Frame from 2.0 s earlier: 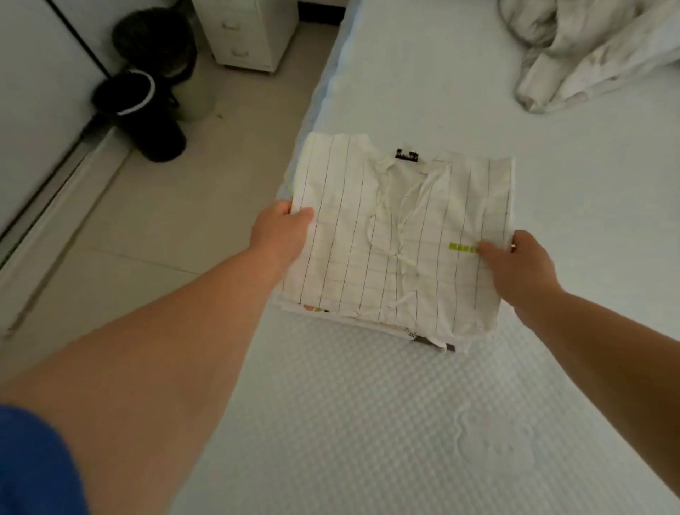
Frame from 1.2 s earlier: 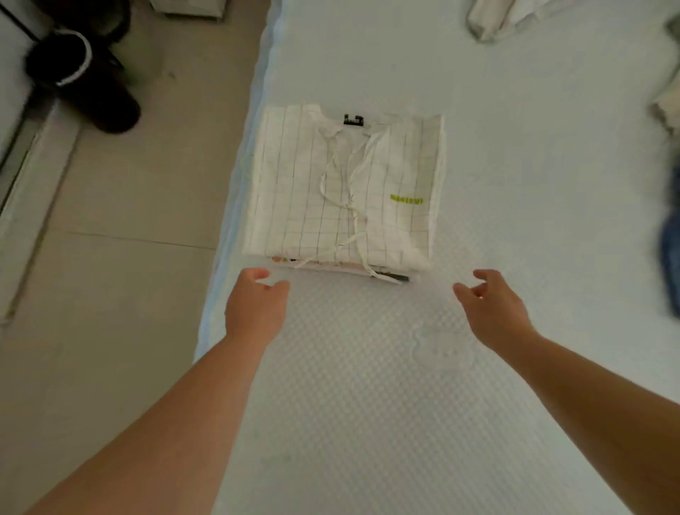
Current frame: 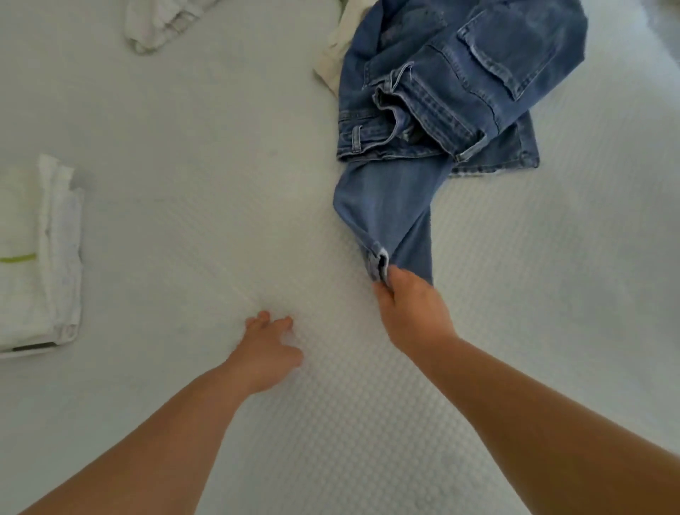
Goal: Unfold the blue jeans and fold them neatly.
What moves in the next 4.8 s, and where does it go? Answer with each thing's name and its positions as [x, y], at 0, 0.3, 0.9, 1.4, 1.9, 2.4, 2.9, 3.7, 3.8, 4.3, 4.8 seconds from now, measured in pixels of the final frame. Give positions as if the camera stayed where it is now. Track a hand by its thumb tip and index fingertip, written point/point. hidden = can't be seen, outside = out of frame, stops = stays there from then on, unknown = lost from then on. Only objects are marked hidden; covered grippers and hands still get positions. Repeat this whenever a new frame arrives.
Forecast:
blue jeans: [446, 101] [443, 141] [333, 279] [281, 305] hidden hidden hidden hidden hidden hidden hidden
left hand: [302, 342]/[289, 311] [354, 281]/[354, 287] [135, 498]/[163, 466] [202, 432]/[123, 346] unknown
right hand: [375, 274]/[380, 291] [341, 405]/[340, 418] [286, 360]/[339, 279] [312, 367]/[282, 369] unknown

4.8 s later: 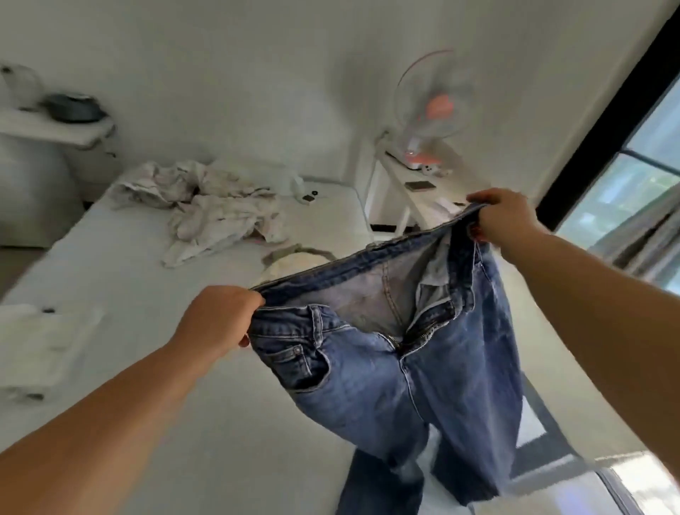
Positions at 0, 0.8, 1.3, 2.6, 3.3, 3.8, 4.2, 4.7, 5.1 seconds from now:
blue jeans: [409, 366] [192, 460] [163, 486] [157, 486] [201, 445] [201, 445] [238, 465] [220, 464] [222, 456]
left hand: [256, 298]/[252, 318] outside outside [22, 459]/[26, 455] [113, 476]/[121, 472] [261, 426]/[264, 425] [273, 398]/[273, 389] [259, 395]/[257, 395] [261, 389]/[259, 389]
right hand: [491, 223]/[468, 200] [108, 355]/[104, 351] [74, 412]/[84, 400] [44, 435]/[62, 423] [192, 506]/[193, 506] [347, 459]/[358, 458] [373, 414]/[384, 409] [392, 407]/[397, 410] [401, 395]/[400, 395]

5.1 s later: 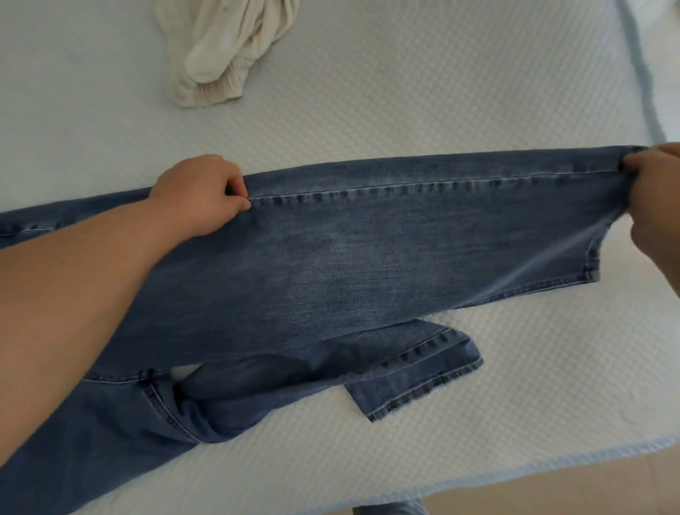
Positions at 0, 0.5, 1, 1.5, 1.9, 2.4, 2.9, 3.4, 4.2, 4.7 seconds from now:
blue jeans: [234, 303] [243, 301] [249, 304] [260, 270] [277, 263] [290, 253] [208, 281] [186, 307] [288, 359] [295, 318]
left hand: [251, 197]/[245, 199] [288, 202]/[286, 183] [288, 175]/[279, 179] [305, 159]/[293, 143] [371, 154]/[339, 115] [374, 106]/[362, 93] [355, 343]/[378, 310] [363, 359]/[358, 350] [460, 419]/[458, 433] [475, 425]/[465, 395]
right hand: [619, 160]/[624, 162] [616, 148]/[617, 122] [606, 150]/[609, 130] [577, 100]/[580, 107] [554, 201]/[563, 190] [565, 164]/[580, 164] [457, 390]/[457, 338] [480, 365]/[462, 349] outside [636, 377]/[624, 363]

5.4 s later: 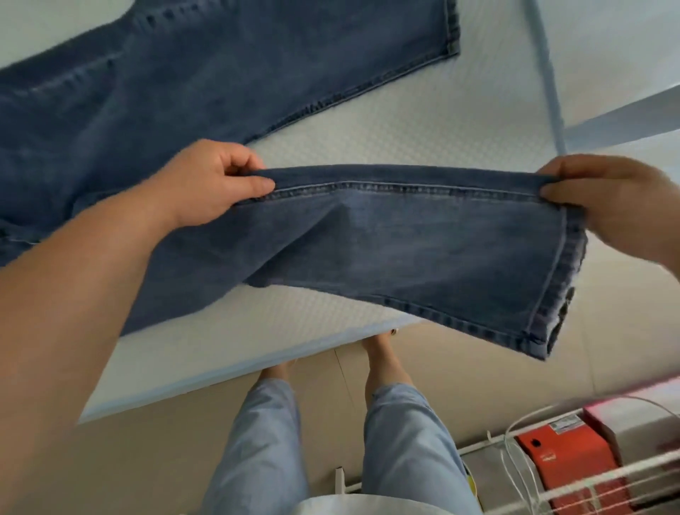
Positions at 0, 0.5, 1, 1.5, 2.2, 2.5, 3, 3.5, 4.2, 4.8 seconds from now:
blue jeans: [138, 159] [173, 159] [104, 220] [69, 232] [84, 251] [41, 223] [75, 232] [79, 222] [27, 212] [9, 214]
left hand: [273, 187]/[267, 193] [271, 138]/[263, 148] [201, 232]/[207, 225] [44, 360]/[46, 356] [10, 374]/[16, 395] outside outside outside outside outside
right hand: [531, 197]/[525, 202] [464, 200]/[494, 197] [432, 229]/[440, 212] [214, 287]/[209, 291] [218, 338]/[216, 355] [88, 260]/[92, 258] [83, 219]/[82, 203] outside/[0, 96] outside [55, 336]/[61, 297]

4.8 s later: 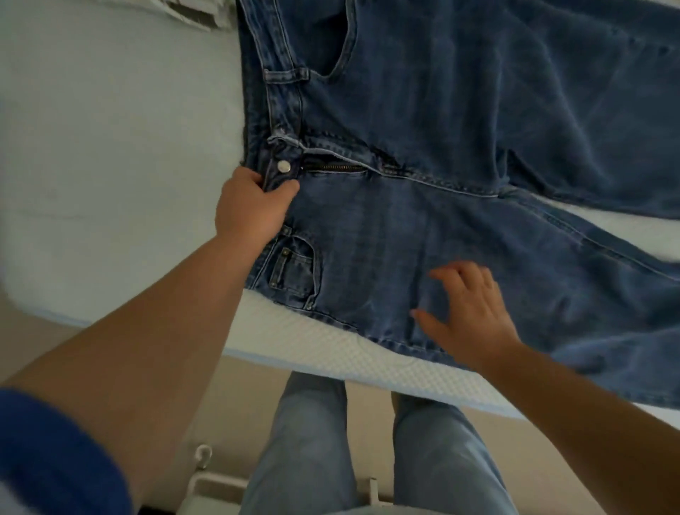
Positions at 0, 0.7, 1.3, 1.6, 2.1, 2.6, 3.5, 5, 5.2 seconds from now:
blue jeans: [489, 191] [447, 195] [431, 163] [423, 180] [448, 199] [468, 209] [513, 208] [491, 251] [493, 251]
left hand: [294, 176]/[267, 176] [290, 235]/[269, 208] [287, 170]/[267, 165] [266, 147]/[247, 165] [261, 217]/[243, 221] [227, 232]/[212, 222] [494, 195]/[479, 173] [391, 332]/[391, 358] [378, 324]/[365, 332]
right hand: [419, 314]/[435, 277] [354, 256]/[360, 220] [294, 142]/[298, 128] [282, 140]/[284, 139] [340, 333]/[359, 280] [353, 337]/[351, 301] [673, 198]/outside [601, 376]/[606, 391] [612, 374]/[611, 380]

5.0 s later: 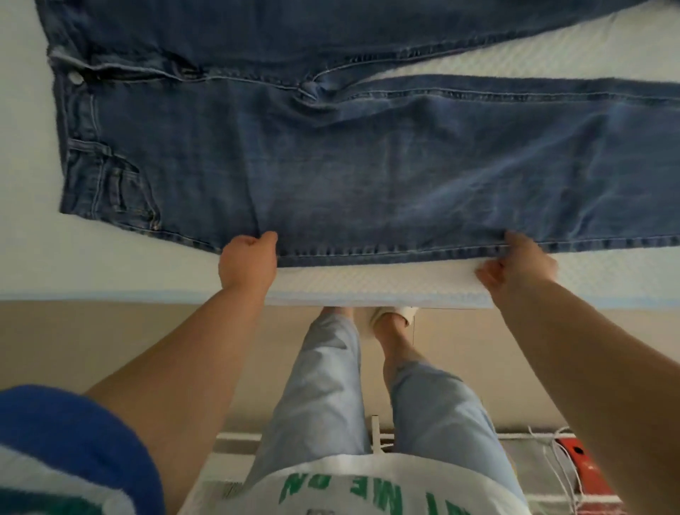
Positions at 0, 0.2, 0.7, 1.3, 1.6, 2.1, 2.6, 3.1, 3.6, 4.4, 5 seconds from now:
blue jeans: [340, 122] [341, 121] [359, 29] outside outside outside outside outside outside outside outside
left hand: [268, 234]/[266, 258] [252, 229]/[247, 242] [159, 152]/[159, 157] outside outside [351, 68]/[343, 18] [450, 50]/[443, 8] outside [508, 18]/[501, 45] [450, 62]/[449, 55] [581, 3]/outside
right hand: [497, 234]/[502, 247] [508, 228]/[511, 235] [627, 158]/[641, 155] outside outside outside outside outside outside outside outside

